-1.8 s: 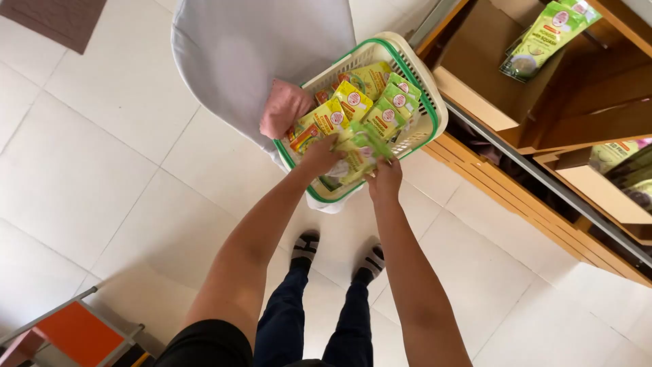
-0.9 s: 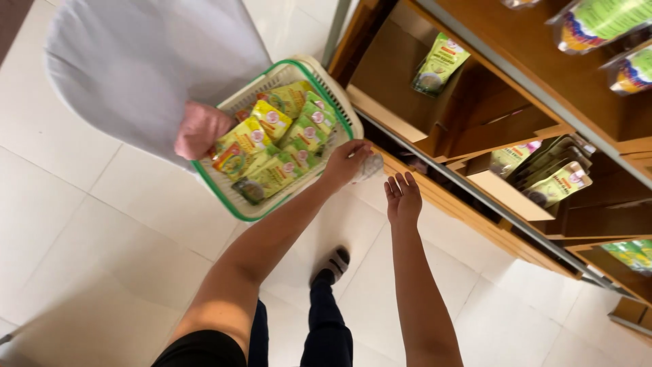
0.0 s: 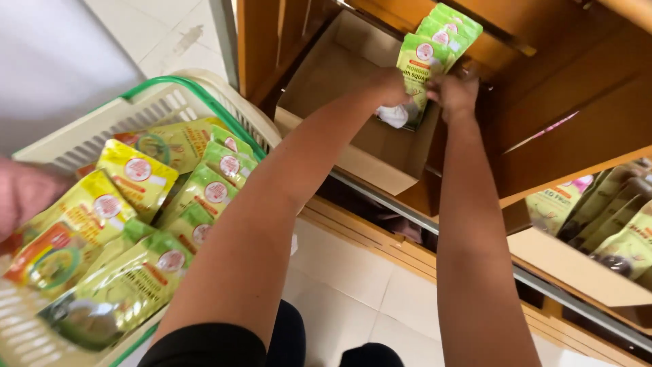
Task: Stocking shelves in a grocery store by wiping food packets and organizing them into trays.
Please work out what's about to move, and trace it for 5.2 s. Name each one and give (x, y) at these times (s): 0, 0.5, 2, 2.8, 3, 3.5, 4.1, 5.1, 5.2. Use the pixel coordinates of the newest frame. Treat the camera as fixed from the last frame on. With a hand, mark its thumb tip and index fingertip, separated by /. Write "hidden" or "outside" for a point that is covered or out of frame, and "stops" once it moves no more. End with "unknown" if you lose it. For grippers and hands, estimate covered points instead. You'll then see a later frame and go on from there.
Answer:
pink cloth: (25, 194) (25, 194) (25, 194) (25, 194) (80, 231) (143, 218) (303, 284) (258, 269) (253, 273)
brown cardboard tray: (357, 102) (357, 102) (357, 102) (357, 102) (357, 102) (357, 102) (357, 102) (393, 170) (398, 172)
crumpled white wipe: (392, 115) (392, 105) (180, 339) (179, 344) (171, 344) (202, 332) stops
stack of green food packets: (428, 66) (426, 60) (232, 268) (207, 275) stops
left hand: (409, 108)/(394, 91) (400, 95)/(393, 53) (194, 317)/(203, 294) (119, 309)/(119, 303) (69, 272)/(31, 240) (108, 243)/(112, 236) (268, 342)/(274, 274) (226, 313)/(233, 268) (218, 321)/(225, 275)
right hand: (437, 75)/(465, 62) (434, 49)/(438, 57) (258, 266)/(300, 254) (232, 316)/(233, 308) (174, 333)/(174, 323) (168, 339)/(167, 336) (302, 302)/(270, 295) (382, 215)/(382, 219) (383, 226)/(385, 226)

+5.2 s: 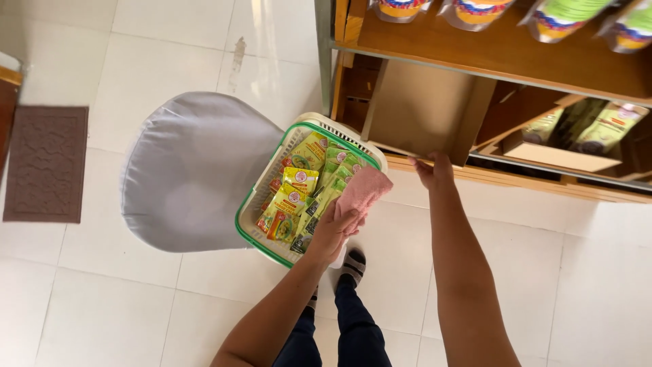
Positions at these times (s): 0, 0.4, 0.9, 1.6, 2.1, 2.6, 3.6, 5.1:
pink cloth: (363, 193) outside hidden outside hidden outside outside outside
brown cardboard tray: (426, 110) (428, 173) (454, 333) outside outside outside outside outside
left hand: (359, 211)/(350, 195) (340, 248)/(328, 224) (419, 347)/(409, 311) outside outside outside (514, 283)/(523, 264) (471, 311)/(455, 271)
right hand: (430, 152)/(431, 153) (432, 241)/(435, 239) outside/(468, 362) outside outside outside outside outside

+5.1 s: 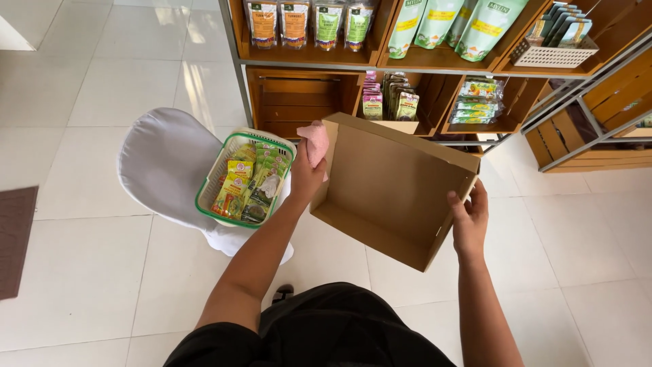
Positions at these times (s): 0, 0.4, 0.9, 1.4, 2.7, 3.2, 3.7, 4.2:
pink cloth: (315, 143) (270, 143) (280, 151) (325, 148) (357, 177) (350, 191) (325, 153) (327, 167)
brown cardboard tray: (392, 189) (353, 148) (366, 162) (352, 162) (410, 158) (407, 151) (394, 175) (387, 190)
left hand: (326, 161)/(309, 137) (285, 158)/(265, 143) (291, 167)/(271, 146) (325, 174)/(315, 149) (347, 183)/(357, 181) (340, 196)/(358, 196) (327, 173)/(318, 146) (330, 182)/(322, 161)
right hand: (450, 194)/(471, 177) (457, 222)/(451, 192) (377, 219)/(385, 205) (370, 224)/(381, 207) (428, 211)/(441, 200) (434, 202)/(442, 193) (444, 195)/(446, 187) (453, 190)/(466, 183)

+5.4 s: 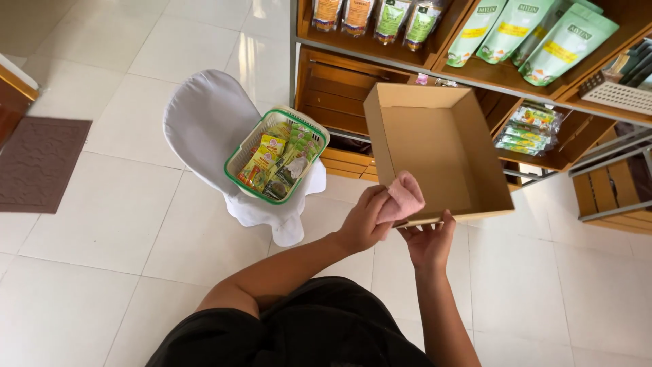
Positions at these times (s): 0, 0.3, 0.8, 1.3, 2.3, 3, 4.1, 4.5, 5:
pink cloth: (402, 198) (372, 142) (347, 143) (374, 185) (359, 168) (364, 181) (388, 177) (396, 204) (376, 225)
brown cardboard tray: (436, 153) (423, 173) (442, 176) (468, 168) (443, 188) (444, 158) (498, 194) (496, 188) (455, 179)
left hand: (394, 217)/(394, 192) (360, 161)/(360, 138) (360, 154)/(349, 143) (396, 196)/(378, 180) (364, 174)/(353, 159) (386, 188)/(358, 167) (403, 198)/(391, 165) (419, 208)/(391, 188) (395, 222)/(362, 204)
right hand: (450, 209)/(436, 209) (455, 230)/(427, 221) (519, 231)/(485, 212) (417, 221)/(427, 213) (459, 265)/(455, 242) (445, 255)/(434, 242) (521, 278)/(508, 259) (498, 257)/(490, 255) (427, 238)/(425, 226)

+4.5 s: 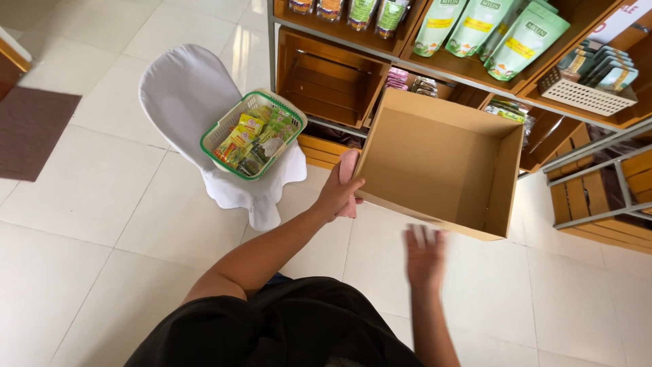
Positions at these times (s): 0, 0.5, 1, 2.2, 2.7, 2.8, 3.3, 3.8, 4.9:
pink cloth: (348, 175) (330, 196) (254, 132) (254, 98) (287, 159) (291, 130) (352, 133) (329, 138) (227, 135)
brown cardboard tray: (440, 163) (407, 154) (362, 142) (282, 126) (279, 137) (288, 138) (321, 145) (346, 143) (277, 163)
left hand: (367, 177)/(348, 161) (345, 191)/(322, 177) (249, 124)/(254, 119) (244, 111)/(248, 92) (273, 162)/(289, 157) (278, 140)/(288, 128) (345, 144)/(359, 137) (323, 146)/(334, 137) (217, 132)/(214, 130)
right hand: (442, 233)/(436, 232) (373, 207)/(376, 200) (351, 205)/(352, 193) (298, 163)/(315, 149) (304, 162)/(319, 147) (312, 166)/(328, 150) (363, 167)/(371, 151) (381, 164)/(387, 148) (298, 177)/(311, 166)

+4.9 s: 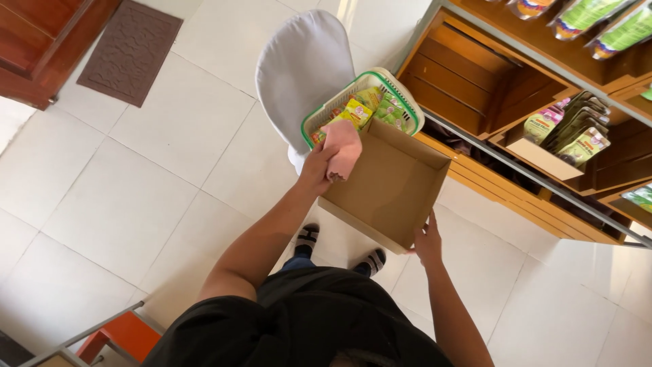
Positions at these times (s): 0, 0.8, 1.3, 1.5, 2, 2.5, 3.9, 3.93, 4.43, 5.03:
pink cloth: (342, 148) (297, 174) (346, 179) (390, 187) (494, 205) (492, 168) (419, 71) (417, 70) (433, 44) (501, 47)
brown cardboard tray: (387, 186) (349, 137) (349, 130) stops
left hand: (335, 146)/(328, 135) (290, 170)/(289, 164) (340, 173)/(339, 169) (378, 172)/(380, 173) (480, 194)/(476, 185) (494, 189)/(499, 164) (427, 87)/(426, 76) (426, 85)/(425, 74) (437, 61)/(437, 52) (499, 51)/(502, 43)
right hand: (416, 225)/(431, 208) (361, 171)/(380, 162) (377, 178)/(374, 174) (417, 182)/(397, 182) (514, 202)/(518, 205) (489, 175)/(492, 172) (475, 112)/(477, 109) (475, 113)/(477, 109) (477, 119)/(482, 115) (481, 128)/(484, 118)

